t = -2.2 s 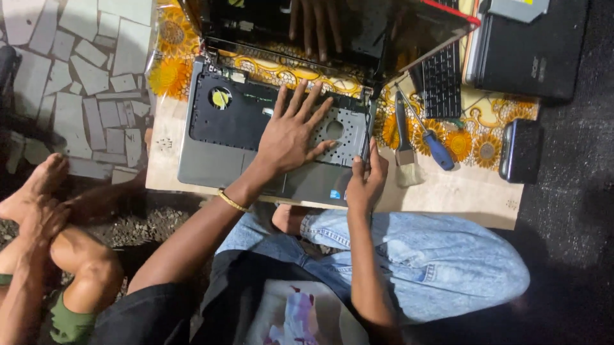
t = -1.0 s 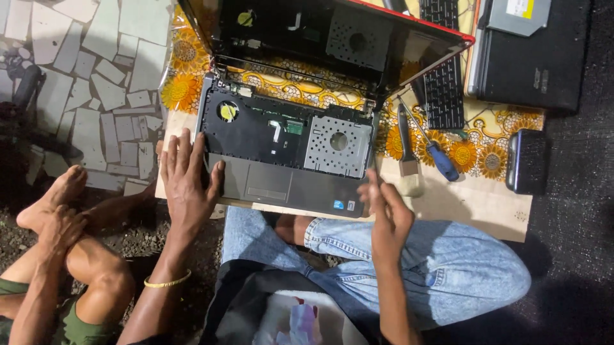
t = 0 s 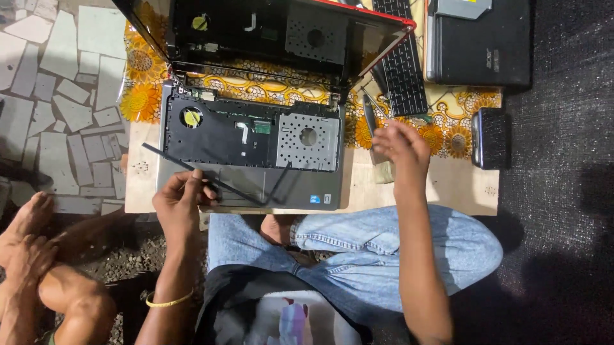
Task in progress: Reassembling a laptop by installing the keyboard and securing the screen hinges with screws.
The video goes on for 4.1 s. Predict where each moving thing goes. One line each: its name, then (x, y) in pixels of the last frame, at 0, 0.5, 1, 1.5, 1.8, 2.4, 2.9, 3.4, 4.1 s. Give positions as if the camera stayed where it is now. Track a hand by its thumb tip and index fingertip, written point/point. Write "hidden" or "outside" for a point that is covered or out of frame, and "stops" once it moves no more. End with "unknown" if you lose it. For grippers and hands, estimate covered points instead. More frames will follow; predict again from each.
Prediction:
black laptop keyboard: (400, 59) (401, 57) (422, 109) (340, 161) (288, 206) (287, 190) (280, 187) (282, 187) (292, 185)
black L-shaped plastic trim strip: (213, 179) (219, 180) (225, 176) (221, 173) (206, 165) (258, 142) (293, 127) (300, 127) (299, 128)
left hand: (201, 171)/(207, 178) (207, 172)/(211, 177) (211, 171)/(214, 185) (286, 201)/(288, 170) (237, 200)/(253, 183) (186, 182)/(199, 162) (186, 184)/(203, 165) (214, 151)/(216, 152) (217, 157)/(218, 150)
right hand: (390, 132)/(385, 128) (404, 97)/(405, 111) (402, 174)/(397, 177) (264, 268)/(264, 248) (361, 195)/(353, 198) (356, 192)/(354, 193) (349, 196)/(347, 194) (351, 201)/(350, 194) (362, 204)/(360, 200)

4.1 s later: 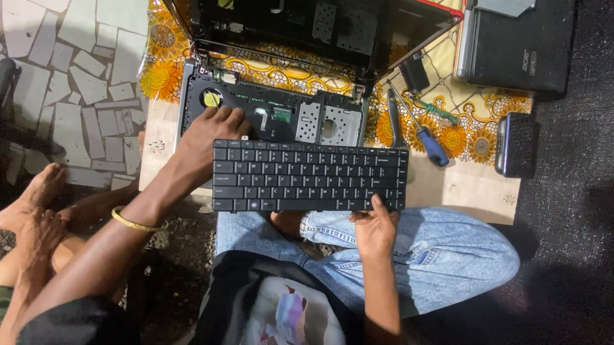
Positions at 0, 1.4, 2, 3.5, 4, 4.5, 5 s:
black laptop keyboard: (309, 177) (281, 119) (276, 119) (283, 126) (280, 126) (281, 110) (284, 143)
black L-shaped plastic trim strip: (321, 120) (266, 179) stops
left hand: (236, 143)/(238, 136) (194, 110)/(175, 77) (200, 108)/(187, 78) (203, 117)/(194, 91) (200, 118)/(192, 94) (205, 104)/(190, 79) (198, 139)/(186, 122)
right hand: (377, 203)/(376, 199) (349, 151)/(344, 154) (359, 139)/(369, 127) (366, 151)/(373, 144) (364, 152)/(370, 145) (362, 136)/(372, 126) (376, 164)/(382, 155)

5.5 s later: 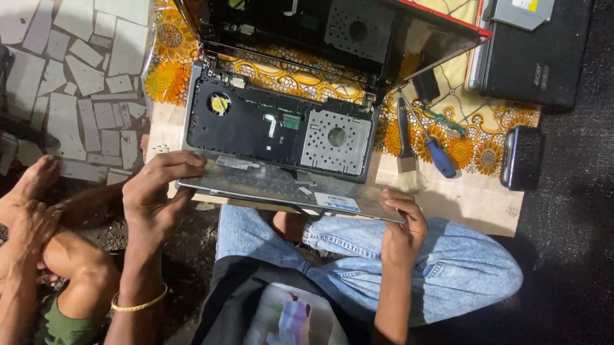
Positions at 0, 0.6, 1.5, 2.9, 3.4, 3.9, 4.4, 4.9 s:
black laptop keyboard: (291, 188) (287, 152) (284, 125) (284, 126) (286, 128) (297, 138) (300, 131) (291, 151)
left hand: (204, 179)/(202, 174) (197, 142)/(191, 124) (210, 118)/(194, 89) (207, 123)/(192, 97) (202, 124)/(186, 100) (206, 135)/(190, 110) (199, 119)/(191, 100) (200, 139)/(190, 126)
right hand: (381, 206)/(386, 203) (369, 171)/(376, 166) (361, 148)/(375, 134) (364, 154)/(378, 139) (371, 155)/(388, 139) (389, 166)/(407, 145) (384, 155)/(394, 151) (368, 171)/(375, 168)

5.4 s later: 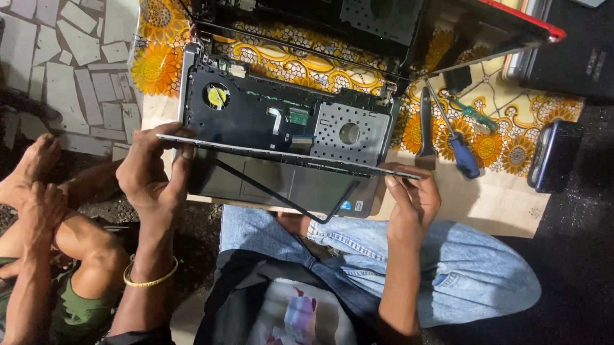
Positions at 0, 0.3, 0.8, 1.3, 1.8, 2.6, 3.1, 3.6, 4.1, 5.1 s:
black laptop keyboard: (290, 158) (284, 134) (279, 116) (277, 115) (279, 121) (281, 108) (288, 118) (290, 115) (291, 118) (296, 124)
left hand: (188, 146)/(176, 127) (184, 126)/(172, 106) (189, 109)/(177, 89) (190, 113)/(177, 95) (184, 123)/(173, 112) (194, 125)/(181, 105) (200, 127)/(185, 105) (205, 123)/(191, 100) (203, 122)/(196, 101) (219, 120)/(215, 93)
right hand: (388, 176)/(397, 171) (382, 171)/(390, 165) (380, 166)/(388, 153) (382, 168)/(389, 155) (380, 170)/(392, 166) (381, 154)/(399, 175) (387, 162)/(396, 146) (381, 150)/(396, 133) (379, 145)/(398, 124) (377, 146)/(388, 124)

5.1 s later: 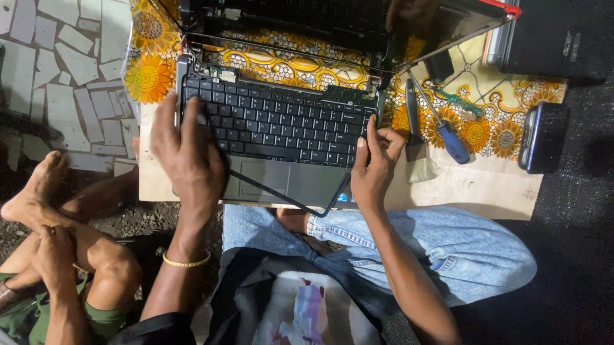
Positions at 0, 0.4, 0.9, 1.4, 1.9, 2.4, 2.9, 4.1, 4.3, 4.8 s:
black L-shaped plastic trim strip: (278, 195) (278, 195) (278, 195) (279, 200) (291, 206) (277, 167) (262, 185) (235, 174) (232, 145) (276, 164)
left hand: (209, 125)/(203, 100) (253, 130)/(228, 92) (248, 152)/(235, 115) (284, 206)/(285, 200) (291, 213)/(285, 208) (262, 192)/(260, 177) (243, 186)/(244, 175) (198, 181)/(203, 174) (173, 156)/(180, 155) (240, 196)/(247, 191)
right hand: (363, 139)/(372, 117) (364, 139)/(373, 117) (339, 145)/(374, 115) (350, 140)/(375, 115) (375, 163)/(379, 146) (334, 199)/(316, 167) (287, 194)/(281, 189) (297, 162)/(288, 165) (317, 129)/(311, 119) (338, 116)/(333, 102)

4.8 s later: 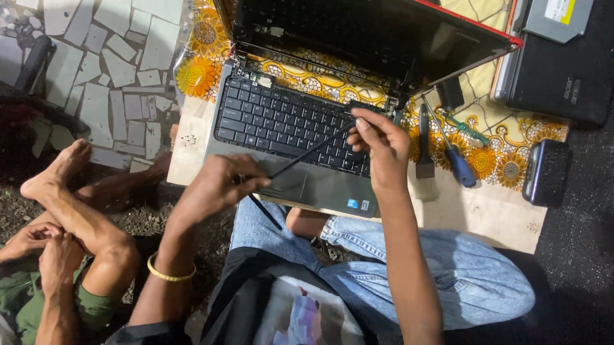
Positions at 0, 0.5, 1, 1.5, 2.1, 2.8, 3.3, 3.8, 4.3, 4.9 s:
black L-shaped plastic trim strip: (299, 158) (244, 151) (311, 171) (331, 170) (330, 168) (330, 166) (323, 164) (333, 166) (332, 165) (313, 160)
left hand: (264, 182)/(270, 179) (279, 180)/(277, 177) (344, 193)/(345, 195) (324, 184)/(330, 172) (310, 169)/(313, 168) (309, 173)/(315, 167) (360, 201)/(367, 185) (328, 189)/(332, 174) (329, 187)/(332, 151) (363, 194)/(374, 159)
right hand: (360, 122)/(357, 110) (367, 151)/(353, 146) (385, 185)/(375, 177) (393, 146)/(393, 139) (382, 150)/(392, 147) (382, 152)/(388, 146) (381, 170)/(394, 153) (380, 171)/(394, 154) (375, 175)/(397, 153) (384, 166)/(389, 143)

